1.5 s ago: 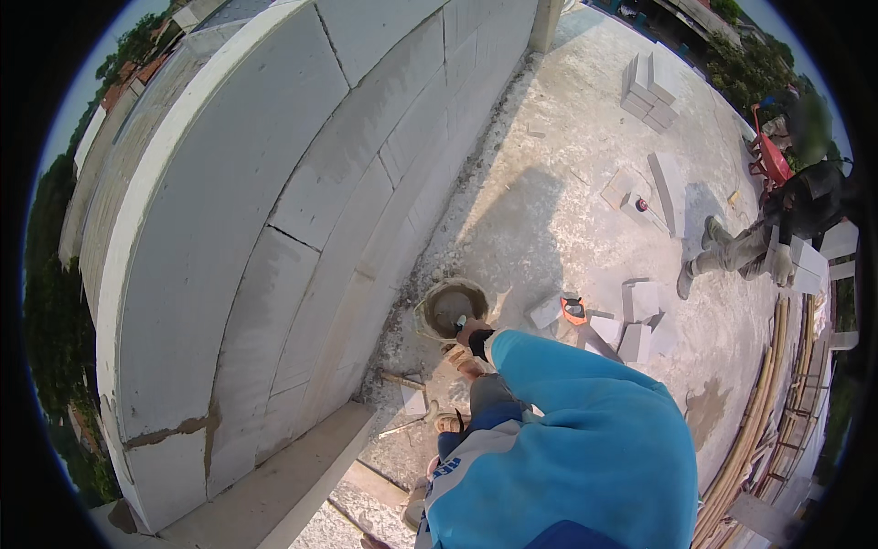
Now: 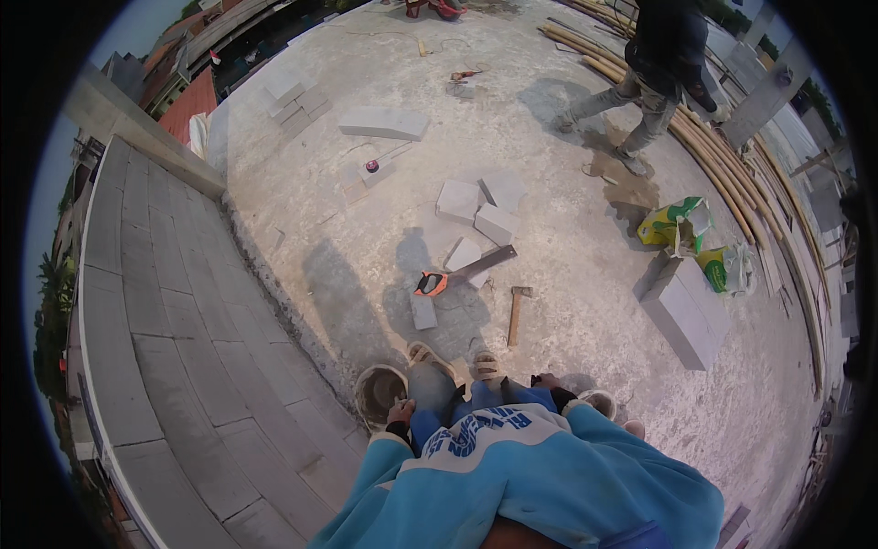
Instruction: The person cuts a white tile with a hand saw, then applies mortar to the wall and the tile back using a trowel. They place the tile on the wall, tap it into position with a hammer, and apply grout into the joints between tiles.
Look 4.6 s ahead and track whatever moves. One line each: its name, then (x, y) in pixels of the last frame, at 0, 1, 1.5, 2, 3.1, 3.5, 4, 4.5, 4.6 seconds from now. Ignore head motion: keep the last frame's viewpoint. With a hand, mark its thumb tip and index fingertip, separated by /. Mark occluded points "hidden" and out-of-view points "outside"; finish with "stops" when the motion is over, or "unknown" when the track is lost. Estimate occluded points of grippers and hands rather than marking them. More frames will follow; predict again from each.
left hand: (410, 397)/(408, 398) (257, 297)/(258, 302) (262, 276)/(267, 281) (228, 178)/(228, 180) (268, 173)/(276, 168) (278, 183)/(285, 179) (281, 181)/(284, 178) (268, 186)/(269, 187) (268, 187)/(269, 188)
right hand: (528, 382)/(535, 384) (119, 118)/(122, 81) unknown

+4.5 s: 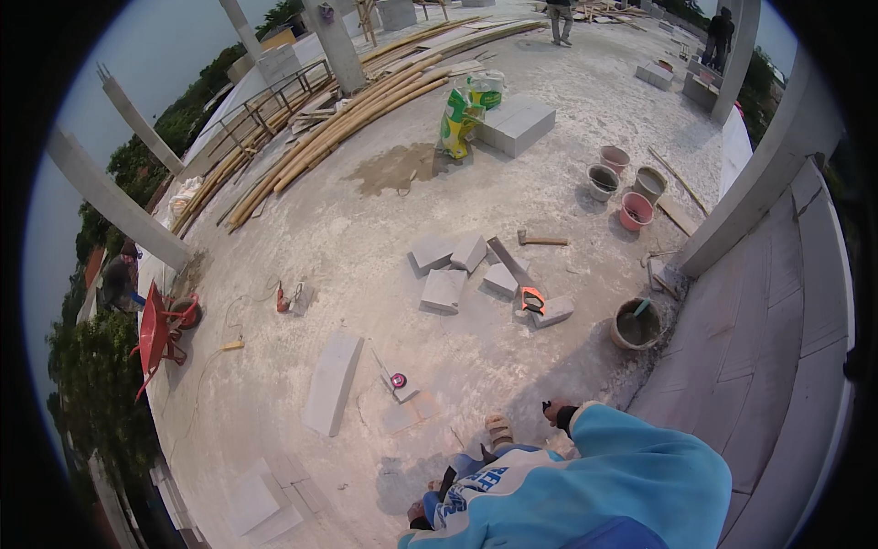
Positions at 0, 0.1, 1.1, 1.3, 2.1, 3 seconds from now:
left hand: (428, 501)/(426, 503) (430, 500)/(428, 503) (408, 523)/(406, 524) (403, 526)/(402, 526) (418, 480)/(417, 478) (412, 425)/(408, 422)
right hand: (542, 414)/(549, 417) (538, 416)/(545, 419) (486, 462)/(484, 454) (487, 460)/(490, 456) (495, 403)/(503, 402) (499, 326)/(509, 329)

